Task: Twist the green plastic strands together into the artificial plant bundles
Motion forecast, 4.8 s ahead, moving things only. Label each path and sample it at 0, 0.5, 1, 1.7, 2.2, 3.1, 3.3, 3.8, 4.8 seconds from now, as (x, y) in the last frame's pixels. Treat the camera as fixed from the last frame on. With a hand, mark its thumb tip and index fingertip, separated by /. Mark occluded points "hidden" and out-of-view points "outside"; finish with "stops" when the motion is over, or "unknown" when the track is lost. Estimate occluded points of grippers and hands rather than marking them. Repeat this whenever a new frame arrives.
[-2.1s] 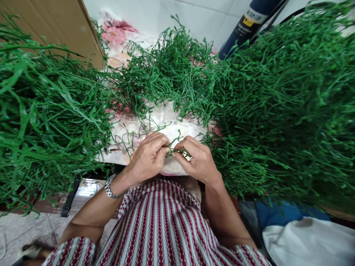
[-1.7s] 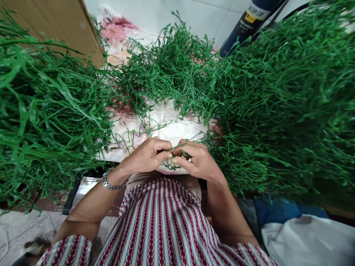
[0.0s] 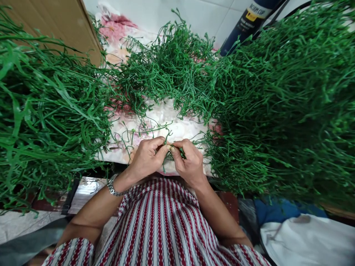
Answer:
green plastic sprig: (168, 149) (171, 174) (160, 146) (159, 143) (162, 146) (165, 149) (164, 149) (163, 148) (168, 148)
left hand: (169, 145)/(168, 152) (163, 169)/(159, 178) (166, 145)/(163, 149) (166, 136)/(164, 138) (170, 139)/(169, 141) (165, 139)/(165, 141) (163, 134)/(163, 137) (166, 132)/(163, 135) (178, 136)/(178, 140)
right hand: (173, 148)/(171, 148) (176, 173)/(174, 178) (253, 151)/(252, 150) (285, 147)/(282, 144) (183, 163)/(179, 154) (170, 154)/(174, 152) (169, 154)/(172, 152) (169, 160)/(172, 163) (174, 148)/(170, 145)

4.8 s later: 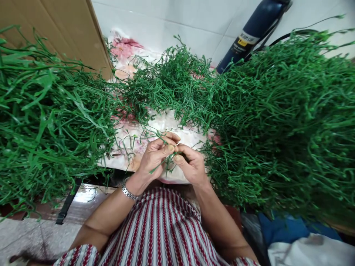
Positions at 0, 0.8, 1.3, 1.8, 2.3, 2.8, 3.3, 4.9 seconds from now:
green plastic sprig: (168, 156) (168, 157) (169, 159) (167, 157) (172, 168) (172, 166) (172, 168) outside
left hand: (177, 145)/(177, 149) (170, 150)/(172, 153) (170, 151)/(171, 155) (177, 159)/(177, 154) (174, 172)/(163, 178) (170, 174)/(164, 175) (170, 177)/(164, 177) (31, 79)/(41, 80)
right hand: (173, 156)/(169, 153) (174, 156)/(171, 150) (173, 159)/(171, 159) (174, 158)/(175, 160) (173, 173)/(171, 176) (172, 173)/(174, 177) (174, 174)/(175, 178) (244, 153)/(256, 145)

